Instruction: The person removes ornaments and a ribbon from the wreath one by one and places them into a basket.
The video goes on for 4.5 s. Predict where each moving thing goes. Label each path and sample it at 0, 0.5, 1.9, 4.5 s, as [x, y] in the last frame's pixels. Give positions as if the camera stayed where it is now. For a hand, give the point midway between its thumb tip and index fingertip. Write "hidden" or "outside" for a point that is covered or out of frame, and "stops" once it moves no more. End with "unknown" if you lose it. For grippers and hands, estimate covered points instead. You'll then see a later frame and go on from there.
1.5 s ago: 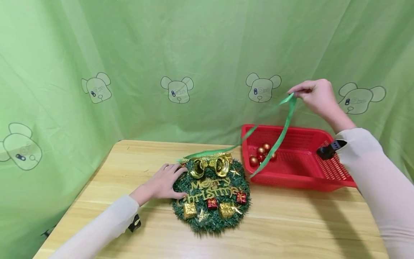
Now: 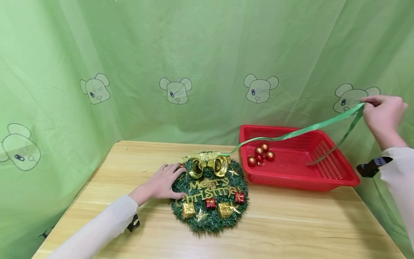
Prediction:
green ribbon: [312, 128] hidden [280, 151] [282, 160]

